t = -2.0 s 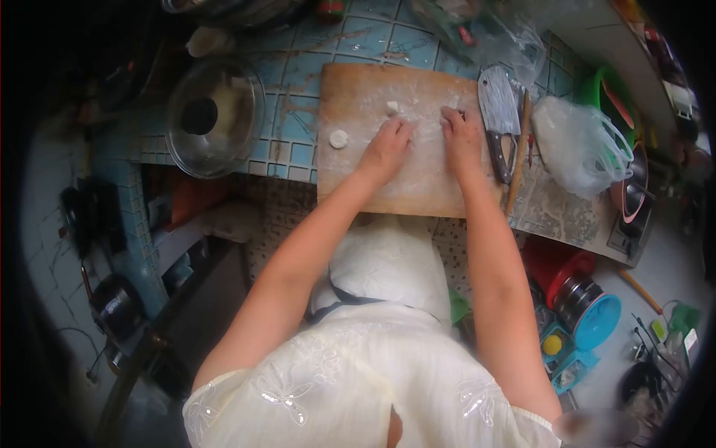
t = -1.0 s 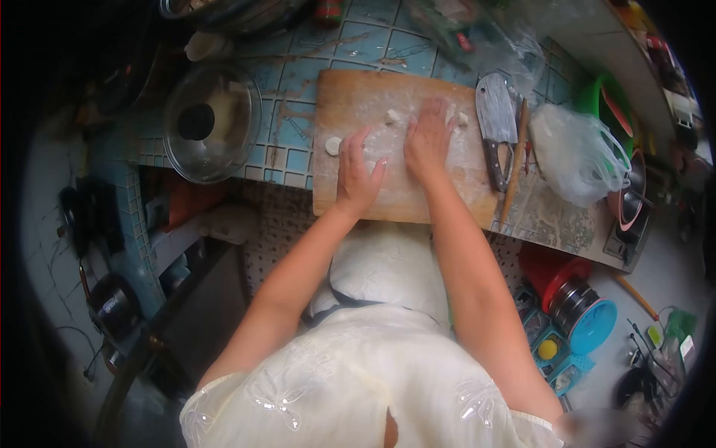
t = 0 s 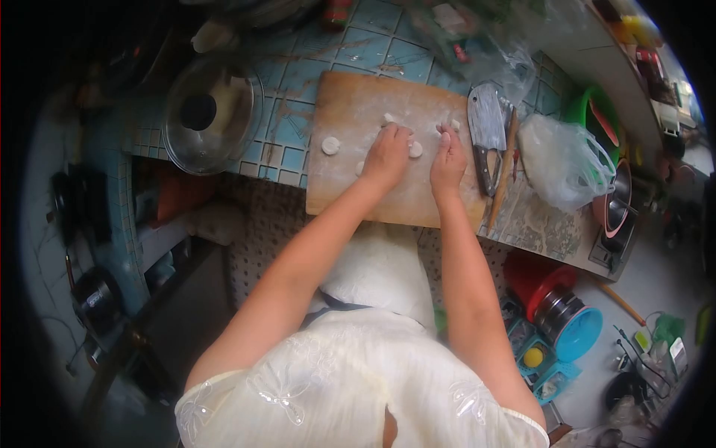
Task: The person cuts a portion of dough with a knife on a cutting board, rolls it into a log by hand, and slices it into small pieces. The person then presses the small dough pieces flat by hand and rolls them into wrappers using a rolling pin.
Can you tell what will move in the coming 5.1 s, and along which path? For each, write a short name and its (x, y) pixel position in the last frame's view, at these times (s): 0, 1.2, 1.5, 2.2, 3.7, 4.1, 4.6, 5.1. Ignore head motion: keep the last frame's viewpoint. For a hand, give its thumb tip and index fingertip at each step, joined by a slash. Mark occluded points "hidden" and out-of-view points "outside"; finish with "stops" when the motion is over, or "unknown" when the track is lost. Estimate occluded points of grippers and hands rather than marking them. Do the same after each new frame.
small white dough piece: (330, 146) (330, 146) (330, 146) hidden (335, 146) (356, 130) (384, 112) (384, 112)
small white dough piece: (389, 119) (407, 145) (409, 150) hidden hidden (469, 161) stops
left hand: (409, 146)/(411, 136) (404, 152)/(411, 137) (405, 157)/(413, 141) (361, 139)/(351, 114) (368, 178)/(345, 138) (404, 133)/(402, 105) (433, 148)/(441, 134) (413, 138)/(422, 126)
right hand: (449, 134)/(444, 124) (435, 159)/(437, 137) (441, 132)/(443, 115) (382, 128)/(390, 98) (407, 137)/(409, 113) (440, 140)/(444, 126) (459, 152)/(464, 128) (424, 169)/(429, 143)

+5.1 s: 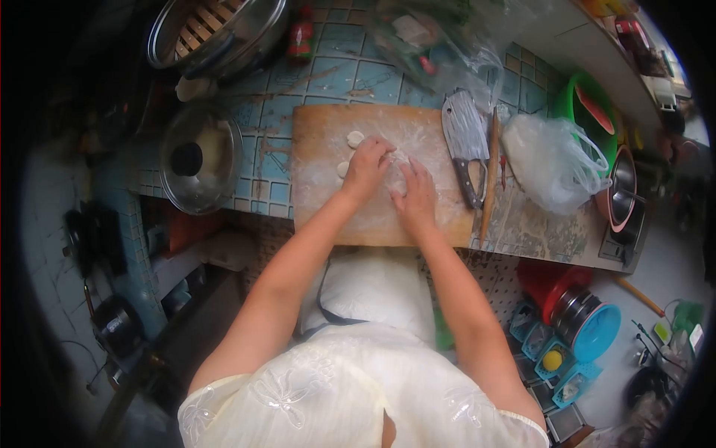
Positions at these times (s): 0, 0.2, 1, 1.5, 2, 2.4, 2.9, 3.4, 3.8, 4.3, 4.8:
small white dough piece: (356, 139) (356, 139) (356, 139) (356, 139) (356, 139) (356, 139) (409, 147) (418, 145) stops
small white dough piece: (343, 169) (343, 169) (343, 169) (343, 169) (343, 169) (343, 169) (365, 158) (385, 148) stops
small white dough piece: (355, 157) (355, 157) (355, 157) (355, 157) (355, 157) (355, 157) (408, 164) (402, 146) stops
small white dough piece: (393, 156) (395, 158) (403, 165) (409, 170) (393, 159) (390, 165) (385, 172) (381, 179) (373, 177) (364, 175) (360, 178)
left hand: (386, 161)/(393, 148) (396, 167)/(403, 148) (385, 168)/(390, 140) (394, 172)/(398, 154) (387, 163)/(388, 151) (339, 169)/(339, 150) (404, 176)/(400, 138) (375, 158)/(376, 143) (318, 166)/(317, 147) (275, 217)/(274, 201) (382, 162)/(378, 128)
right hand: (401, 190)/(402, 165) (419, 187)/(419, 168) (399, 129)/(409, 104) (418, 125)/(417, 109) (440, 141)/(440, 131) (378, 131)/(385, 104) (443, 193)/(437, 175) (385, 192)/(381, 178) (348, 144)/(346, 117) (367, 178)/(373, 169) (477, 180)/(486, 171)

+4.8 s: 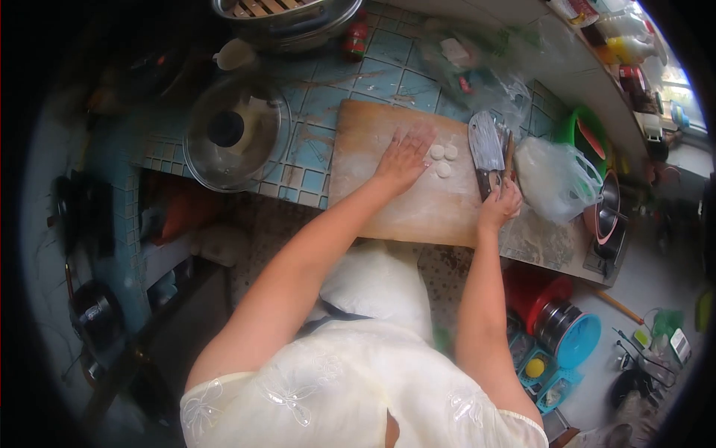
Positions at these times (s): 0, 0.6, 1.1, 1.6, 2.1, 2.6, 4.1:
wooden rolling pin: (507, 177) (506, 188) (418, 198) (395, 186) (389, 206) (396, 191) (375, 220)
small white dough piece: (400, 175) (395, 177) (391, 197) stops
left hand: (423, 163)/(427, 132) (389, 153)/(373, 134) (379, 201)/(374, 172) (358, 182)/(352, 145) (351, 215)/(345, 175) (359, 172)/(351, 136) (339, 217)/(347, 211)
right hand: (498, 188)/(507, 180) (506, 204)/(515, 201) (440, 223)/(446, 208) (426, 190)/(442, 164) unknown

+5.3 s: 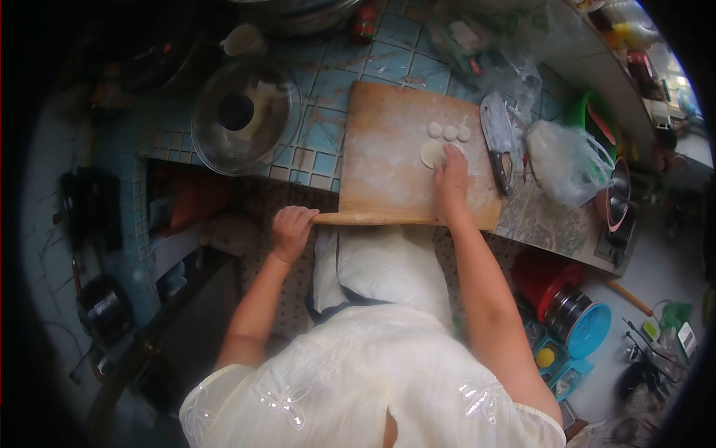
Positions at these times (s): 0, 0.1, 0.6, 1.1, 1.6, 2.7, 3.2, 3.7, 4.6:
wooden rolling pin: (367, 220) (350, 223) (331, 207) (370, 180) (396, 179) (393, 181) (397, 161) (390, 182) (398, 164)
small white dough piece: (432, 155) (430, 157) (413, 164) (396, 171) stops
left hand: (310, 221)/(315, 212) (294, 227)/(299, 219) (277, 233)/(279, 222) (320, 195)/(321, 184) (361, 181)/(356, 141) (353, 179)/(345, 143) (359, 153)/(353, 114) (349, 189)/(344, 153) (364, 151)/(363, 114)
right hand: (432, 167)/(442, 150) (415, 173)/(431, 148) (399, 189)/(405, 156) (435, 188)/(452, 163) unknown

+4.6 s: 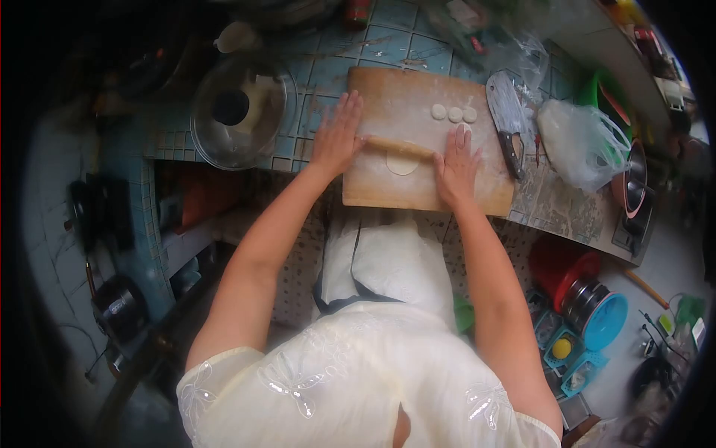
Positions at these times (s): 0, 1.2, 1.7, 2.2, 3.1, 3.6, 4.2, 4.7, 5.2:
wooden rolling pin: (401, 149) (406, 141) (403, 147) (400, 163) (402, 187) (414, 174) (416, 183) (409, 184) (319, 187)
small white dough piece: (439, 112) (439, 112) (439, 112) (439, 112) (439, 112) (440, 109) (432, 126) (425, 142) (427, 126)
small white dough piece: (402, 160) (402, 160) (402, 160) (402, 160) (399, 118) (380, 84) stops
left hand: (364, 136)/(360, 98) (377, 120)/(379, 83) (369, 129)/(369, 94) (361, 156)/(361, 125) (393, 118)/(394, 111) (435, 122)/(447, 110) (456, 119)/(460, 91) (395, 180)/(395, 162) (303, 222)/(294, 213)
right hand: (433, 156)/(450, 130) (435, 155)/(459, 131) (434, 160)/(448, 133) (429, 176)/(435, 149) (442, 196)/(438, 187) (451, 187)/(451, 175) (447, 195)/(446, 182) (435, 173)/(441, 159) (433, 143)/(432, 130)

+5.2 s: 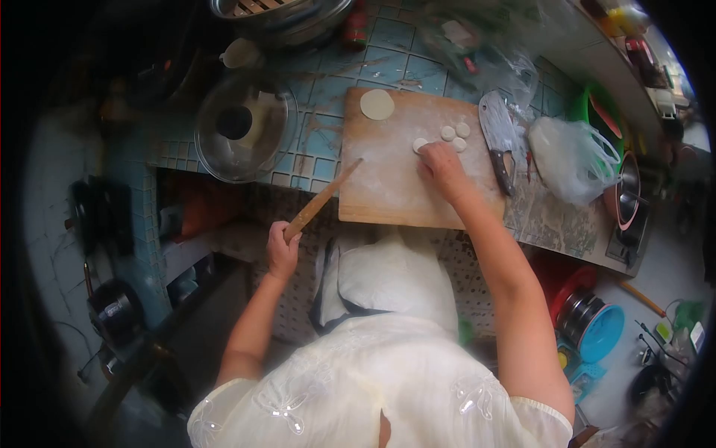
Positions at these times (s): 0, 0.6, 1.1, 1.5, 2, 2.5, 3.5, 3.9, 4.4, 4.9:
wooden rolling pin: (317, 203) (298, 195) (318, 182) (325, 184) (338, 164) (393, 176) (400, 174) (403, 178) (408, 194) (404, 178)
small white dough piece: (421, 146) (411, 155) (437, 156) (456, 157) (434, 169) (403, 186) stops
left hand: (301, 236)/(292, 227) (295, 235)/(286, 230) (307, 222)/(299, 216) (314, 221)/(305, 214) (325, 204)/(315, 197) (368, 178)/(362, 147) (365, 160)/(354, 120) (363, 172)/(354, 133) (374, 199)/(367, 158) (372, 179)/(364, 144)
right hand: (426, 162)/(425, 149) (389, 188)/(395, 159) (426, 196)/(426, 174) (461, 166)/(471, 150) (393, 183)/(391, 158) (433, 180)/(443, 154) (428, 200)/(454, 170) (434, 204)/(461, 174) (437, 220)/(460, 188) unknown

